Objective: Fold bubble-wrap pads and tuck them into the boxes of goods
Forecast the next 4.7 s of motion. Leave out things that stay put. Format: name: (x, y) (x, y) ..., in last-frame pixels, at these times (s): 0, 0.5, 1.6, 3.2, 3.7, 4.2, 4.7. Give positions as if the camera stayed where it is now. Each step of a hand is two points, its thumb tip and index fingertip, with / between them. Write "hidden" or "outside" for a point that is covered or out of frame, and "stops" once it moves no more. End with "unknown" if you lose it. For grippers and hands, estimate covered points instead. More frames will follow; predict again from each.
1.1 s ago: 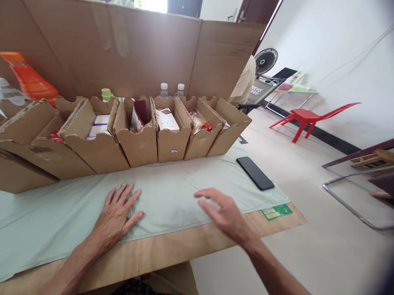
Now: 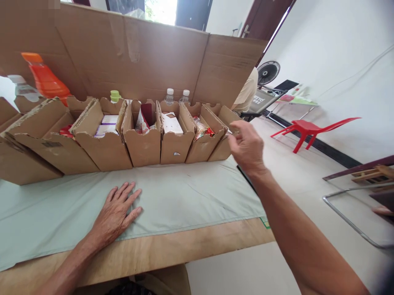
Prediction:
cardboard box with white carton: (227, 135) (231, 140) (195, 180) (192, 154) stops
bubble-wrap sheet: hidden hidden hidden outside outside (11, 225) (107, 223)
left hand: (138, 206)/(140, 191) (138, 207)/(140, 190) (153, 221)/(148, 189) outside outside (14, 244)/(32, 216) (79, 253)/(91, 237)
right hand: (227, 136)/(224, 124) (235, 143)/(235, 147) (230, 180)/(218, 177) unknown

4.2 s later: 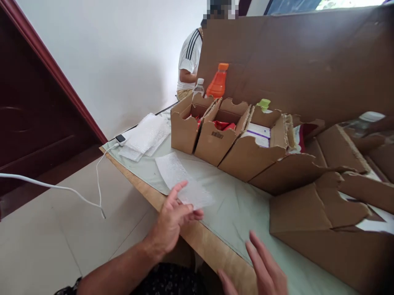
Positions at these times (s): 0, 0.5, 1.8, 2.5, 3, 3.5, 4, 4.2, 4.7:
bubble-wrap sheet: (183, 182) (246, 240) (244, 246) (242, 247) (246, 236) (239, 231) (243, 227) stops
left hand: (196, 202)/(187, 182) (218, 243)/(225, 236) (214, 242)/(224, 233) (202, 235)/(210, 239) (215, 192)/(224, 190) (224, 289)/(238, 286) (223, 255)/(231, 255) (219, 246)/(228, 240) (223, 256)/(230, 245)
right hand: (227, 260)/(243, 236) outside/(334, 289) outside/(293, 286) outside outside outside/(242, 285) (257, 280)/(255, 256) (252, 266)/(253, 246) (254, 277)/(241, 264)

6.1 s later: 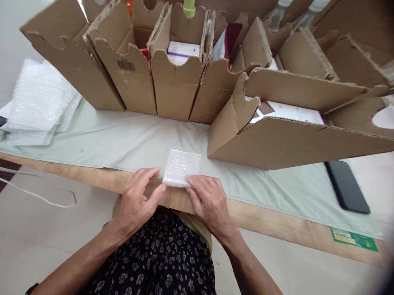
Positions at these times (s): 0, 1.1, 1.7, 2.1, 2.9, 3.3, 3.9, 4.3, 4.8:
bubble-wrap sheet: (182, 169) (197, 201) (213, 200) (282, 161) (317, 172) (330, 71) (264, 97) (251, 106) hidden
left hand: (161, 183)/(160, 171) (188, 202)/(203, 198) (201, 201)/(209, 204) (239, 152)/(255, 156) (268, 182)/(284, 186) (218, 149)/(218, 144) (215, 155)/(220, 150) (215, 156)/(221, 152) (211, 158)/(215, 139)
right hand: (189, 187)/(183, 180) (201, 204)/(197, 200) (282, 191)/(281, 177) (255, 114)/(243, 122) (343, 193)/(319, 158) (346, 59)/(347, 60) (264, 96)/(263, 110) (257, 102)/(251, 103) outside

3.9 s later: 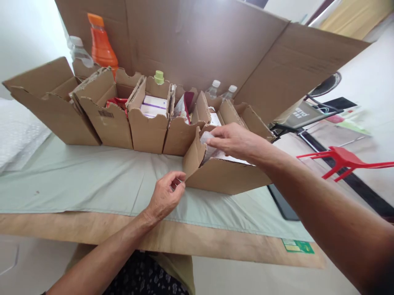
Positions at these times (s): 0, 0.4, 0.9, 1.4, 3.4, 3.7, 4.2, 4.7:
cardboard box with white carton: (227, 168) (227, 168) (227, 168) (232, 167) (277, 215) (294, 213) (288, 174) (276, 147)
bubble-wrap sheet: (208, 141) (203, 145) hidden hidden (242, 220) hidden hidden hidden
left hand: (182, 184)/(186, 179) (182, 184)/(187, 181) (179, 187)/(181, 170) (199, 190)/(193, 160) (222, 237)/(219, 202) (242, 261)/(243, 215) (221, 226)/(229, 216) (222, 228)/(231, 218)
right hand: (208, 141)/(209, 149) (206, 143)/(203, 143) (326, 195)/(319, 194) (241, 186)/(244, 177) (245, 251)/(252, 232) (255, 234)/(253, 229) (270, 195)/(277, 190) (262, 167)/(269, 162)

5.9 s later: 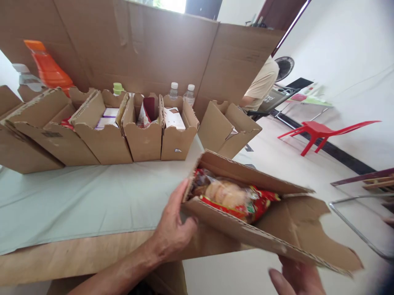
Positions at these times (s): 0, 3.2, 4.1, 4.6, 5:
cardboard box with red snack bag: (252, 213) (159, 152) stops
bubble-wrap sheet: hidden (53, 240) (130, 252) (138, 233) (142, 227)
left hand: (194, 214)/(189, 180) (76, 235)/(86, 238) (73, 254)/(83, 231) (86, 254)/(93, 251) (99, 229)/(104, 212)

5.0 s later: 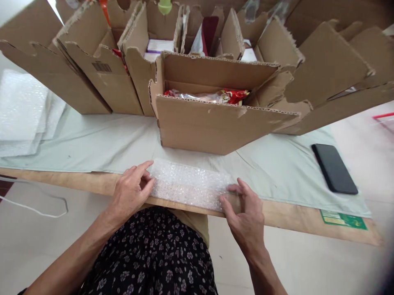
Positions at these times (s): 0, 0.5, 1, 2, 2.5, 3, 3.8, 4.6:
bubble-wrap sheet: (190, 185) (188, 185) (192, 197) (134, 167) (135, 164) (131, 164) (127, 163) (132, 164)
left hand: (152, 177)/(154, 163) (153, 180)/(149, 177) (153, 184)/(149, 164) (128, 141)/(130, 126) (116, 206)/(128, 191) (116, 181)/(121, 175) (114, 183)/(119, 172) (112, 188)/(115, 178)
right hand: (223, 195)/(235, 177) (217, 183)/(221, 177) (222, 205)/(224, 207) (167, 219)/(167, 193) (147, 195)/(140, 191) (150, 183)/(146, 178) (140, 177)/(133, 173) (145, 171)/(139, 169)

